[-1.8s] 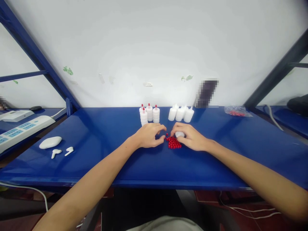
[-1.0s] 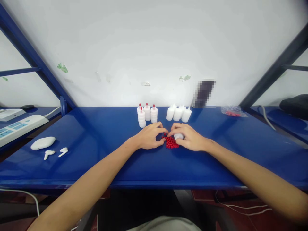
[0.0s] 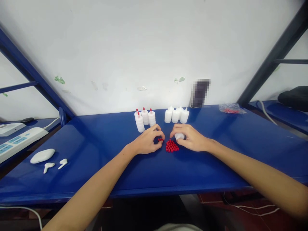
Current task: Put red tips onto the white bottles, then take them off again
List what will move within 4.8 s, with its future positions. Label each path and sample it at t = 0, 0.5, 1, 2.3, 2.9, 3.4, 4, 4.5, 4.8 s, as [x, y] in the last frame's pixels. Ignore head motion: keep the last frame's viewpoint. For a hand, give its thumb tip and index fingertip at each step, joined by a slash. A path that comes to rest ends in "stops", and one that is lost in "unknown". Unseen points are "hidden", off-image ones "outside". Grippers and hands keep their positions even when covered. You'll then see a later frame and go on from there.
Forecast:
white plastic nozzle bottle: [180, 137] [178, 135] [178, 132] [170, 134] [174, 130] [176, 129] [176, 130] stops
left hand: [162, 142]/[166, 141] [164, 142]/[168, 135] [158, 140]/[163, 136] [162, 142]/[158, 141] [168, 142]/[160, 139] [167, 140]/[164, 136] [165, 141]/[159, 140] stops
right hand: [179, 139]/[171, 139] [176, 138]/[170, 138] [176, 134]/[169, 134] [166, 136]/[170, 139] [169, 131]/[173, 136] [170, 130]/[173, 135] [170, 131]/[171, 135] stops

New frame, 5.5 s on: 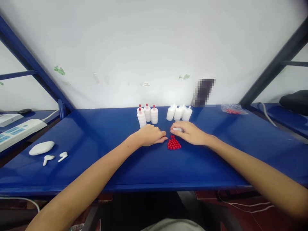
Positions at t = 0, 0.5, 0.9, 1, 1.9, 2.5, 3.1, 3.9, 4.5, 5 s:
white plastic nozzle bottle: [178, 130] [179, 132] [181, 138] [181, 139] [179, 139] [153, 130] stops
small red tip: hidden [173, 132] [175, 138] hidden hidden [152, 126] [152, 126] [152, 126] [152, 126] hidden
left hand: [166, 138]/[160, 137] [174, 134]/[165, 138] [177, 142]/[167, 143] [176, 141]/[167, 144] [177, 144]/[169, 147] [156, 129]/[143, 136] [181, 144]/[168, 142] [179, 142]/[170, 142] [179, 143]/[169, 142] [153, 122]/[144, 129]
right hand: [171, 130]/[171, 133] [172, 139]/[177, 138] [171, 143]/[181, 144] [172, 140]/[180, 144] [172, 140]/[163, 122] [177, 129]/[172, 115] [169, 147]/[162, 124] [176, 144]/[181, 145] [171, 143]/[169, 137] [171, 132]/[176, 129]

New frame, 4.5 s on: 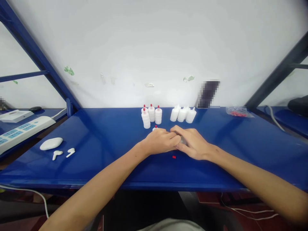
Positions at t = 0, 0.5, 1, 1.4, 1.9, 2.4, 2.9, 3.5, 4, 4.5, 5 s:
white nozzle cap: hidden hidden hidden hidden [179, 134] [176, 128] [173, 121] [156, 124] stops
small red tip: [174, 157] [174, 157] [174, 157] [174, 157] [174, 157] [174, 157] [174, 157] [174, 157] [174, 157] [169, 154] [170, 149]
left hand: [183, 144]/[173, 142] [157, 122]/[147, 129] [161, 124]/[151, 129] [168, 130]/[160, 131] [173, 136]/[174, 134] [178, 139]/[178, 137] [168, 122]/[166, 121] [158, 123]/[160, 119] [160, 169]/[166, 164] [171, 151]/[171, 151] [165, 147]/[166, 145]
right hand: [175, 143]/[173, 138] [175, 133]/[179, 130] [184, 123]/[178, 126] [180, 125]/[177, 127] [172, 140]/[168, 128] [175, 137]/[167, 129] [178, 126]/[172, 121] [187, 123]/[186, 130] [187, 123]/[189, 133] [182, 126]/[178, 120] [180, 121]/[182, 129]

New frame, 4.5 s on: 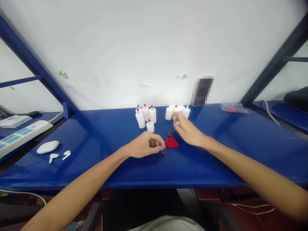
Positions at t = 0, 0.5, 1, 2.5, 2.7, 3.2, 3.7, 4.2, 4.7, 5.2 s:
white nozzle cap: hidden [181, 122] [179, 127] [174, 138] [174, 139] [178, 138] [170, 124] [150, 120] hidden hidden
small red tip: [163, 153] [164, 148] [160, 158] hidden hidden hidden [164, 121] hidden hidden hidden
left hand: [165, 149]/[165, 150] [159, 145]/[161, 144] [161, 158]/[164, 154] [167, 142]/[166, 140] [166, 142]/[169, 138] [169, 143]/[172, 141] [163, 120]/[164, 119] [151, 117]/[153, 118] [160, 125]/[163, 124] [169, 133]/[170, 133]
right hand: [176, 124]/[172, 119] [173, 120]/[176, 128] [171, 126]/[174, 130] [167, 142]/[171, 142] [168, 141]/[175, 143] [171, 141]/[174, 147] [174, 125]/[169, 127] [176, 125]/[173, 125] [171, 127]/[165, 124] [168, 136]/[161, 125]

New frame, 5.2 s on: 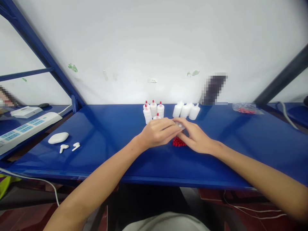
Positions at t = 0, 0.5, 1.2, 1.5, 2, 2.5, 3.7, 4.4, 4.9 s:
white plastic nozzle bottle: [194, 112] [194, 112] [194, 112] [195, 112] [195, 112] [190, 120] [189, 124] stops
left hand: [178, 131]/[180, 130] [180, 134]/[180, 136] [160, 107]/[158, 108] [160, 110]/[158, 112] [159, 108]/[155, 106] [175, 132]/[166, 140] [174, 134]/[180, 133] [176, 133]/[183, 135] [176, 133]/[179, 134]
right hand: [177, 133]/[170, 122] [176, 136]/[170, 125] [205, 103]/[202, 106] [195, 107]/[198, 102] [194, 111]/[196, 107] [187, 115]/[189, 120] [184, 118]/[179, 120] [182, 120]/[178, 120] [181, 122]/[180, 123]

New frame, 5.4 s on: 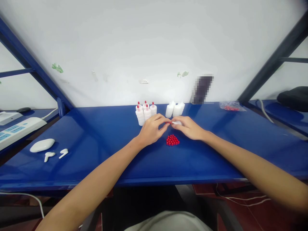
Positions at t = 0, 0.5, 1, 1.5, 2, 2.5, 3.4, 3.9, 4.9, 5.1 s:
white plastic nozzle bottle: [177, 124] [177, 126] [177, 125] [178, 124] [178, 123] [185, 120] hidden hidden hidden hidden
white nozzle cap: [176, 123] [177, 126] [175, 124] [173, 122] [171, 120] [157, 126] stops
small red tip: [171, 123] hidden hidden hidden [167, 119] [157, 121] [157, 122] [157, 122] hidden hidden
left hand: [168, 124]/[171, 123] [171, 127]/[174, 126] [170, 128]/[175, 126] [171, 129]/[174, 129] [166, 122]/[168, 120] [155, 123]/[157, 120] [177, 135]/[179, 134] [174, 130]/[175, 128] [160, 117]/[159, 116] [160, 118]/[160, 115]
right hand: [172, 125]/[171, 127] [171, 129]/[172, 130] [171, 127]/[170, 131] [171, 128]/[173, 130] [175, 120]/[171, 119] [180, 119]/[177, 118] [172, 135]/[172, 134] [173, 131]/[169, 126] [175, 122]/[173, 127] [173, 124]/[171, 128]

